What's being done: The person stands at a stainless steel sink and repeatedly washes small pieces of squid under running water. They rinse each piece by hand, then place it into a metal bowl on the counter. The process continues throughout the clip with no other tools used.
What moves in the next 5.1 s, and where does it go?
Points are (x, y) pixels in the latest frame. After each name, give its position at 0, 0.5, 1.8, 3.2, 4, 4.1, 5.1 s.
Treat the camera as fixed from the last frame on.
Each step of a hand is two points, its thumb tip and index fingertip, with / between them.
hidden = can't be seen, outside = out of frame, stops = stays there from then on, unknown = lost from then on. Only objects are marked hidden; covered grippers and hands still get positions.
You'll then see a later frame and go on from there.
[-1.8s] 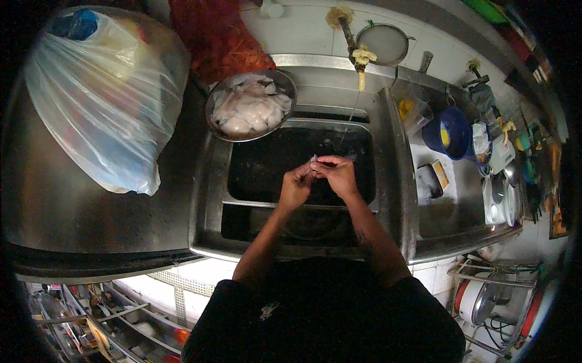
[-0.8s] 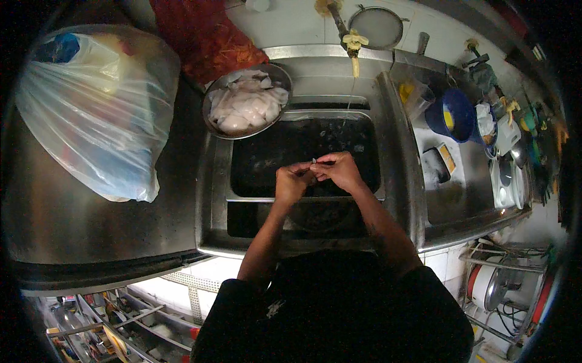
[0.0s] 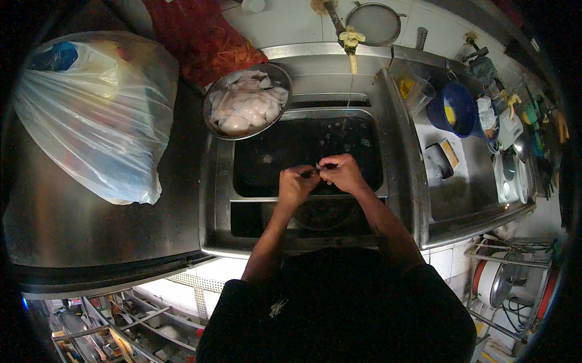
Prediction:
small pale squid piece: (316, 172) (289, 166) (344, 169) (329, 158) hidden hidden hidden
left hand: (317, 175)/(315, 172) (280, 164)/(283, 160) (310, 172)/(313, 169) (323, 159)/(326, 156) (307, 172)/(295, 168) (306, 172)/(294, 167) (325, 148)/(325, 150)
right hand: (321, 173)/(320, 168) (352, 171)/(350, 165) (346, 166)/(343, 163) (331, 156)/(332, 152) (314, 134)/(316, 127) (321, 140)/(324, 131) (335, 159)/(334, 156)

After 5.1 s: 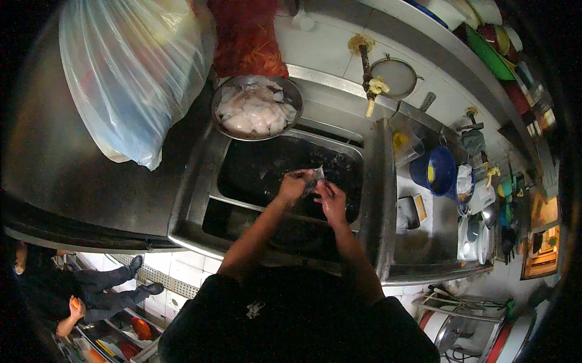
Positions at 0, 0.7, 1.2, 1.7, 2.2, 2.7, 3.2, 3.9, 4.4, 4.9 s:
small pale squid piece: (314, 178) (316, 188) (317, 198) (316, 188) (311, 183) (307, 178) (308, 176) (308, 182) (305, 189) (269, 156)
left hand: (314, 173)/(312, 176) (318, 196)/(313, 188) (315, 195)/(308, 189) (311, 193)/(303, 191) (290, 191)/(284, 187) (300, 179)/(304, 175) (308, 182)/(310, 174) (305, 188)/(309, 184) (302, 191)/(303, 188) (259, 148)/(263, 146)
right hand: (321, 185)/(320, 183) (316, 187)/(317, 185) (315, 202)/(314, 191) (317, 194)/(313, 185) (308, 227)/(311, 222) (317, 181)/(316, 179) (308, 174)/(309, 173) (306, 183)/(307, 180) (307, 191)/(309, 187) (331, 222)/(329, 216)

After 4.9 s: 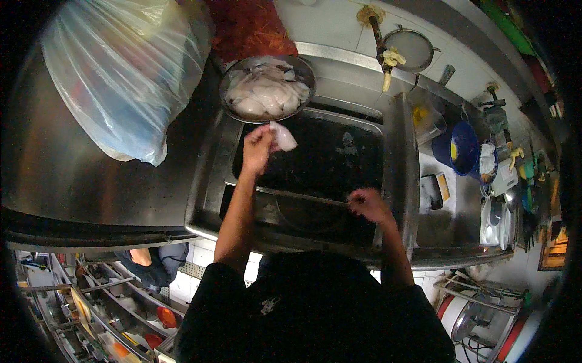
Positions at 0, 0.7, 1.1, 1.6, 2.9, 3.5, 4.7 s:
small pale squid piece: hidden hidden hidden (342, 172) (331, 163) (331, 175) (319, 175)
left hand: (272, 130)/(276, 127) (307, 175)/(300, 162) (304, 174)/(302, 162) (328, 168)/(329, 162) (330, 163)/(333, 158) (334, 170)/(331, 169) (318, 180)/(317, 177)
right hand: (351, 203)/(350, 197) (351, 180)/(358, 177) (332, 187)/(337, 177) (347, 170)/(342, 164) (339, 158)/(336, 161) (337, 163)/(332, 163) (312, 188)/(316, 179)

